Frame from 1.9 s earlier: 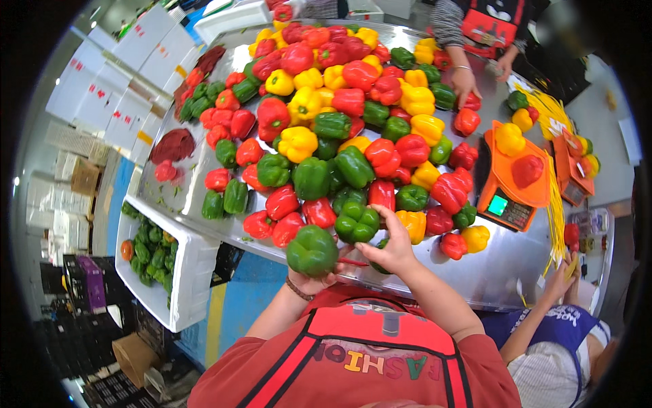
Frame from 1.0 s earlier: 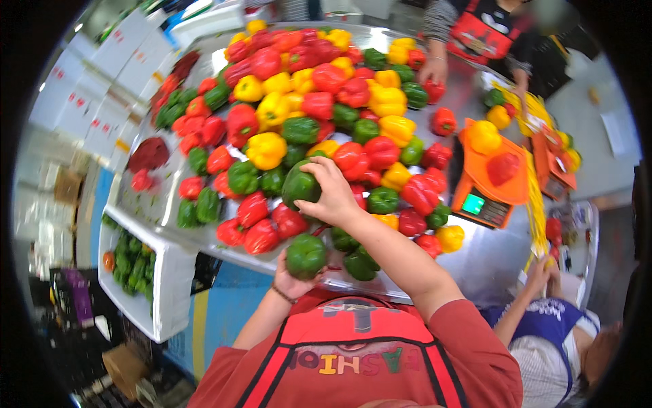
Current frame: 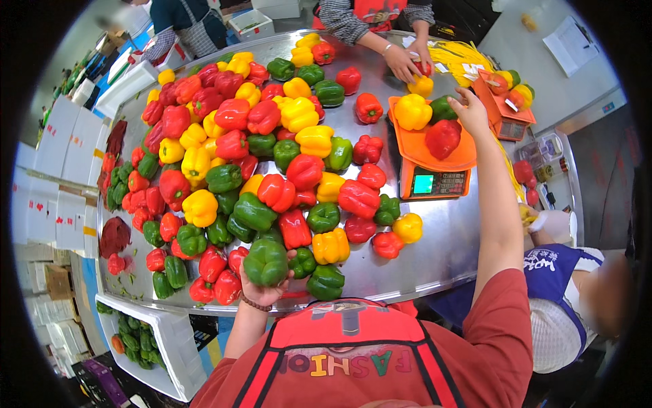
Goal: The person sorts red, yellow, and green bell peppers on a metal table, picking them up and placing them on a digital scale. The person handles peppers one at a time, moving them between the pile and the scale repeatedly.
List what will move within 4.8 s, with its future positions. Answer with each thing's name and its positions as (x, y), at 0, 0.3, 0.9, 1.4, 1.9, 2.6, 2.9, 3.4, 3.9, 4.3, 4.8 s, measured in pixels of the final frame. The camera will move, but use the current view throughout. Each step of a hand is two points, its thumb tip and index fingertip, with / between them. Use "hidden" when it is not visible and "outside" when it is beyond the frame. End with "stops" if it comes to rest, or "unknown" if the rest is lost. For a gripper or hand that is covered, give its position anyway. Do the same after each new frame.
large green bell pepper: (266, 262) (276, 245) (273, 249) (269, 258) (269, 245) (267, 241) (264, 244) (265, 248) (272, 259) (266, 272) (255, 288)
large red bell pepper: (442, 139) (442, 139) (442, 139) (437, 142) (445, 139) (302, 220) stops
small dark red bell pepper: (368, 150) (368, 150) (368, 150) (368, 150) (368, 150) (368, 150) (391, 136) (438, 137) stops
left hand: (239, 256)/(279, 243) (244, 233)/(303, 227) (245, 245)/(290, 232) (256, 254)/(287, 239) (243, 235)/(288, 229) (252, 233)/(285, 223) (253, 236)/(282, 224) (251, 238)/(287, 227) (257, 249)/(294, 237) (250, 259)/(289, 258) (243, 282)/(275, 272)
right hand: (449, 100)/(457, 91) (471, 142)/(476, 136) (440, 129)/(463, 114) (423, 119)/(439, 99) (446, 138)/(464, 126) (371, 158)/(376, 133) (392, 151)/(405, 124) (432, 182)/(446, 171) (354, 271)/(356, 267) (365, 274)/(367, 271) (367, 274)/(369, 271)

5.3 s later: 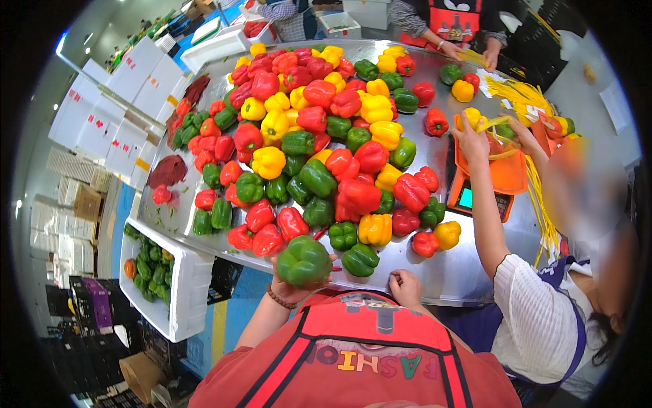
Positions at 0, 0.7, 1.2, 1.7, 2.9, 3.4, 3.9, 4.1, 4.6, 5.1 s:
large green bell pepper: (304, 262) (323, 263) (318, 249) (316, 238) (316, 224) (333, 224) (339, 232) (356, 234) (466, 192) (494, 168)
large red bell pepper: (359, 196) (359, 196) (359, 196) (358, 191) (506, 153) stops
yellow bell pepper: (376, 109) (376, 109) (376, 109) (376, 109) (373, 106) (478, 146) stops
left hand: (269, 255)/(316, 242) (283, 267)/(326, 241) (283, 255)/(322, 234) (285, 245)/(316, 227) (294, 236)/(313, 222) (307, 234)/(325, 219) (316, 242)/(334, 228) (345, 244)/(344, 222) (380, 250)/(364, 214) (370, 270)/(369, 238)
right hand: (392, 278)/(394, 276) (393, 273)/(394, 271) (391, 248)/(393, 240) (365, 203)/(368, 176) (373, 112)/(384, 96) (484, 144)/(492, 140) (464, 190)/(469, 182) (386, 251)/(393, 218) (458, 212)/(481, 188) (476, 220)/(494, 210)

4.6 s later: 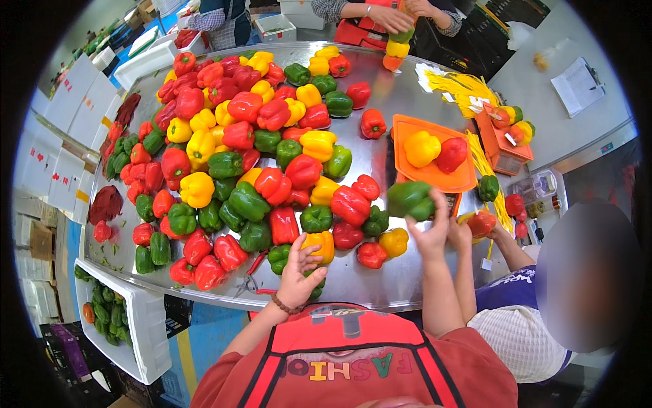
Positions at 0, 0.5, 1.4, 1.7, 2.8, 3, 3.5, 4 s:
large green bell pepper: (412, 201) (441, 172) (441, 172) (441, 168) (326, 210) (292, 223) stops
lobed green bell pepper: (182, 218) (182, 218) (182, 218) (182, 218) (184, 214) (181, 218) (332, 211) (437, 164)
left hand: (325, 272)/(303, 235) (319, 290)/(312, 258) (328, 285)/(324, 263) (326, 284)/(322, 262) (197, 216)/(168, 213) (179, 217)/(171, 216) (300, 252)/(280, 205) (294, 248)/(278, 219)
right hand: (404, 221)/(428, 194) (425, 222)/(443, 210) (444, 185)/(468, 176) (432, 169)/(457, 155) (332, 230)/(345, 189) (301, 246)/(299, 207) (331, 237)/(359, 190) (430, 184)/(462, 176)

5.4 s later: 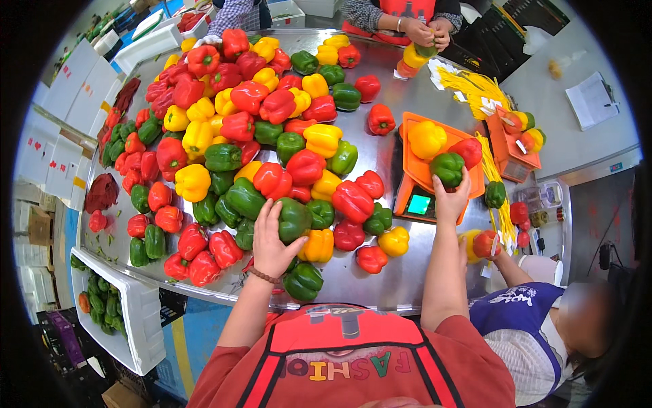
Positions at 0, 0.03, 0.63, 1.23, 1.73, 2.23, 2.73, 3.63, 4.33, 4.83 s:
large red bell pepper: (466, 153) (466, 153) (466, 153) (471, 149) (390, 166) (342, 188) (302, 206) stops
lobed green bell pepper: (447, 169) (449, 171) (432, 168) stops
bright red bell pepper: (237, 126) (237, 126) (237, 126) (237, 126) (230, 125) (232, 125) (240, 122) (475, 143) (458, 147) (458, 147)
left hand: (302, 238)/(280, 204) (302, 238)/(280, 203) (301, 238)/(279, 202) (284, 243)/(256, 210) (233, 139)/(214, 113) (231, 133)/(220, 118) (234, 139)/(229, 108) (301, 212)/(284, 174) (308, 215)/(298, 182) (313, 209)/(301, 177)
right hand: (435, 176)/(462, 166) (436, 177)/(463, 168) (425, 145)/(439, 117) (466, 141)/(479, 132) (398, 181)/(416, 149) unknown

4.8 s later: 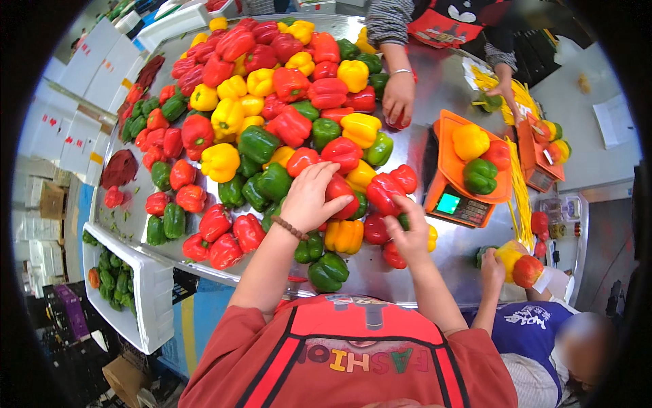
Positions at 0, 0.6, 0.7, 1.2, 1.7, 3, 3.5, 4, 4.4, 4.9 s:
round yellow bell pepper: (220, 162) (220, 162) (220, 162) (220, 162) (220, 162) (228, 173) (398, 201) (500, 177) (494, 179) (494, 179)
left hand: (346, 199)/(336, 165) (310, 220)/(295, 192) (317, 221)/(303, 195) (312, 218)/(300, 196) (314, 219)/(301, 197) (245, 186)/(214, 157) (335, 256)/(311, 189) (315, 215)/(297, 179) stops
right hand: (388, 220)/(400, 196) (332, 214)/(340, 182) (332, 214)/(340, 181) (330, 214)/(340, 183) (331, 213)/(340, 182) (331, 221)/(340, 183) (392, 230)/(424, 181) (487, 177)/(519, 181) (509, 200)/(528, 205) (505, 199)/(524, 201)

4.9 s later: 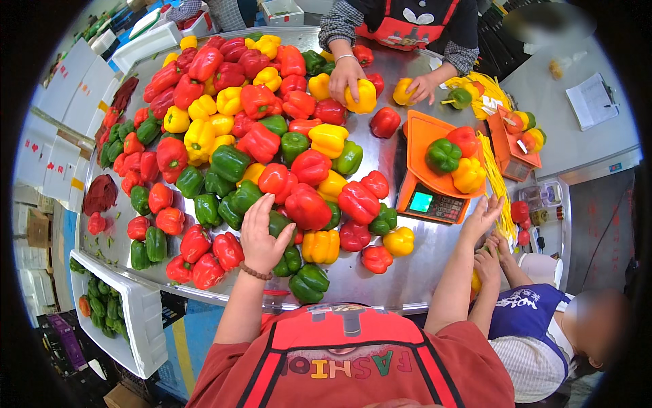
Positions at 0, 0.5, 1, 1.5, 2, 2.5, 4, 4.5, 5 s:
round yellow bell pepper: (469, 175) (472, 181) (339, 182) (338, 188) (339, 188) (340, 188) stops
left hand: (292, 226)/(272, 196) (292, 226)/(272, 197) (297, 228)/(276, 198) (294, 229)/(273, 198) (287, 224)/(269, 199) (286, 224)/(271, 201) (289, 221)/(274, 200) (277, 227)/(253, 199) (276, 244)/(246, 215)
right hand: (480, 194)/(501, 194) (459, 190)/(491, 182) (343, 195)/(350, 156) (339, 205)/(351, 167) unknown

